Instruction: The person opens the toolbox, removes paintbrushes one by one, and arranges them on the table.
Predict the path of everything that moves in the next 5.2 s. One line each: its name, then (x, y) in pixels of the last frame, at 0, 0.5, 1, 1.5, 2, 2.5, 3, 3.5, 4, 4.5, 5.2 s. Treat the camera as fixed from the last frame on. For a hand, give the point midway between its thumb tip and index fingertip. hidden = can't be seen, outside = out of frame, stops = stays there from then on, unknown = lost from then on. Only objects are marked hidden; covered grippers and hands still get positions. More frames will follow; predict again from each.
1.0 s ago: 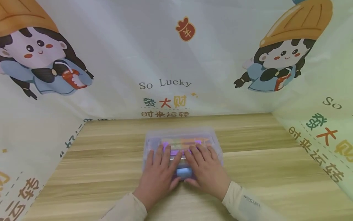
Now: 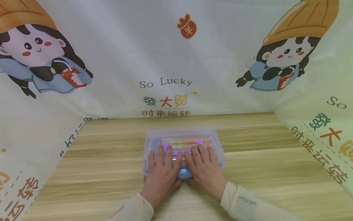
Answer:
left hand: (176, 162) (176, 161) (176, 161) (176, 161) (176, 161) (177, 162) (174, 165) (162, 164) (166, 165) (167, 159) (165, 158)
right hand: (182, 162) (182, 162) (182, 161) (182, 161) (182, 162) (183, 161) (184, 163) (200, 154) (199, 155) (196, 154) (197, 145)

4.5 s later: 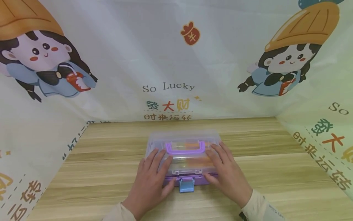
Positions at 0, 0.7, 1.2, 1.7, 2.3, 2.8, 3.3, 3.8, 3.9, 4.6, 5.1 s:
purple toolbox with clear lid: (185, 159) (185, 157) (185, 157) (186, 155) (186, 154) (186, 151) stops
right hand: (199, 158) (200, 149) (200, 141) (198, 131) (197, 124) (195, 114) (194, 114) (194, 111) (193, 113) (182, 138) (181, 133)

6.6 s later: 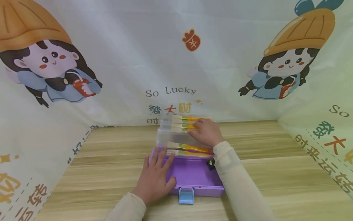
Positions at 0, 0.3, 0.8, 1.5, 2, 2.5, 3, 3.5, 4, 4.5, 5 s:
orange-handled paintbrush: (189, 147) (189, 147) (189, 147) (189, 147) (191, 145) (190, 145) (190, 144) (189, 144) (190, 144) (190, 142) (191, 137)
right hand: (183, 126) (182, 125) (182, 125) (181, 139) (179, 144) (180, 143) (181, 143) (180, 143) (181, 143) (181, 141) (183, 136)

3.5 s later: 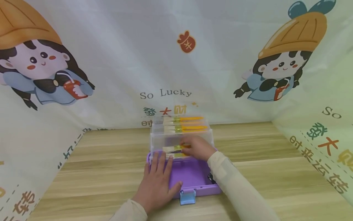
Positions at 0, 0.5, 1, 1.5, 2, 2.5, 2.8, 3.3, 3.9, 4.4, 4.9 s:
orange-handled paintbrush: (184, 147) (184, 147) (184, 145) (186, 139) (198, 131) (225, 127) (235, 130) (234, 137) (236, 141) stops
right hand: (176, 145) (176, 146) (176, 143) (178, 138) (189, 131) (213, 126) (223, 130) (223, 135) (224, 139) (222, 137) (208, 130)

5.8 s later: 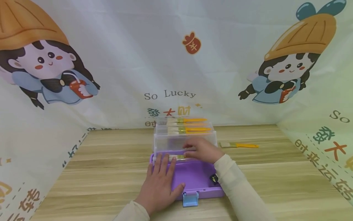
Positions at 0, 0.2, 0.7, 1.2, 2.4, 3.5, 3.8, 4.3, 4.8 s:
orange-handled paintbrush: (190, 158) (189, 157) (189, 154) (189, 152) (188, 150) (193, 142) (204, 139) (230, 137) (242, 147)
right hand: (178, 149) (179, 149) (179, 149) (179, 151) (179, 149) (183, 141) (193, 138) (217, 137) (228, 145)

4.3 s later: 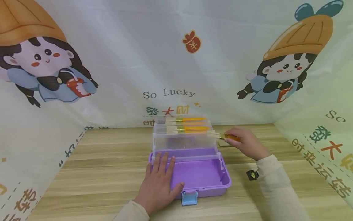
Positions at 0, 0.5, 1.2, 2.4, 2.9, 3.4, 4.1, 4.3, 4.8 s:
orange-handled paintbrush: (229, 136) (240, 146) (241, 153) stops
right hand: (216, 137) (227, 144) (226, 151) (203, 130) (183, 131) (180, 132) stops

